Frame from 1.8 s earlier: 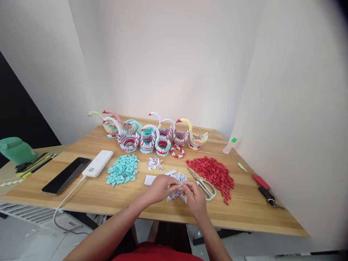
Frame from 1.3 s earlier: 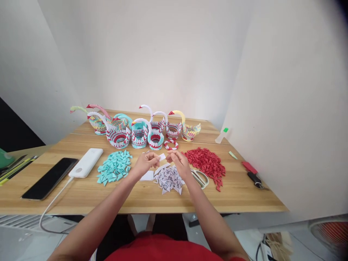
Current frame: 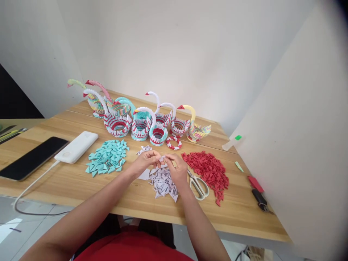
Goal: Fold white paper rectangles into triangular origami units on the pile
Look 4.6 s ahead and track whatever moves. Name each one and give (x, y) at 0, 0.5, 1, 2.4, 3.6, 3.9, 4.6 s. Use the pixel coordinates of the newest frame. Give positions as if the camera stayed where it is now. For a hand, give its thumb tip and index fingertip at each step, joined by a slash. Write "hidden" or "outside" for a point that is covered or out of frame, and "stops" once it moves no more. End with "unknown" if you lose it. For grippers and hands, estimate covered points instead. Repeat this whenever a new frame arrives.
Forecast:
small white paper piece: (162, 159) (160, 152) (160, 155) (160, 156) (160, 157) (160, 156) (163, 155)
left hand: (161, 157)/(160, 161) (159, 154)/(158, 153) (161, 156)/(159, 164) (159, 159)/(159, 163) (160, 159)/(160, 164) (159, 159)/(159, 164) (161, 158)/(159, 160)

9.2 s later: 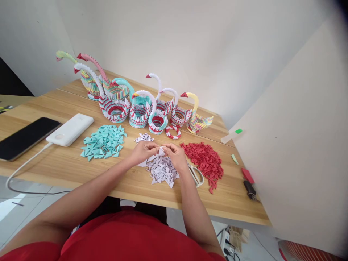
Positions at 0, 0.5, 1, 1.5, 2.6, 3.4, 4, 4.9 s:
small white paper piece: (162, 151) (162, 151) (161, 150) (161, 142) (162, 144) (164, 150) (160, 148) (160, 146)
right hand: (164, 147)/(161, 146) (163, 148)/(162, 148) (166, 146)/(165, 148) (163, 147)/(163, 148) (165, 146)/(166, 143) (174, 142)/(167, 148) (165, 148)/(162, 147) (165, 146)/(163, 149)

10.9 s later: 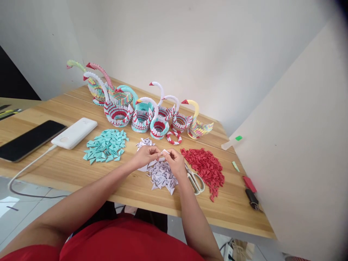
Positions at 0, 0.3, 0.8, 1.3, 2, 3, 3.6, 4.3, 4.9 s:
left hand: (162, 154)/(158, 159) (164, 156)/(159, 160) (163, 153)/(159, 157) (163, 153)/(158, 158) (162, 152)/(163, 154) (163, 154)/(164, 153) (162, 154)/(164, 156) (162, 152)/(162, 153) (162, 150)/(160, 153)
right hand: (164, 152)/(164, 156) (164, 153)/(164, 158) (166, 152)/(164, 155) (165, 152)/(163, 153) (166, 153)/(161, 148) (167, 153)/(166, 153) (167, 155)/(166, 156) (165, 154)/(163, 158) (165, 154)/(163, 152)

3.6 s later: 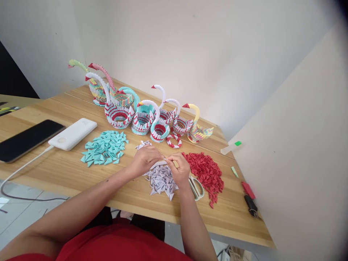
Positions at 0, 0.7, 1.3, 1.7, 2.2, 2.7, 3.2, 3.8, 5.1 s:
small white paper piece: (164, 158) (163, 158) (163, 155) (164, 158) (164, 158) (161, 156) (158, 150) (157, 150) (160, 154)
white-handled scissors: (194, 184) (194, 184) (194, 184) (194, 184) (194, 184) (194, 184) (190, 182) (185, 179) (175, 183)
left hand: (162, 158)/(165, 160) (163, 156)/(162, 158) (163, 155)/(160, 157) (164, 160)/(164, 160) (163, 158)/(162, 161) (163, 155)/(161, 157) (157, 150)/(158, 150) (156, 149)/(157, 149) (159, 151)/(159, 152)
right hand: (168, 160)/(166, 161) (166, 158)/(164, 162) (166, 158)/(163, 156) (167, 159)/(165, 158) (166, 160)/(163, 159) (165, 159)/(161, 157) (183, 169)/(178, 163) (188, 189)/(187, 176) (175, 185)/(172, 176)

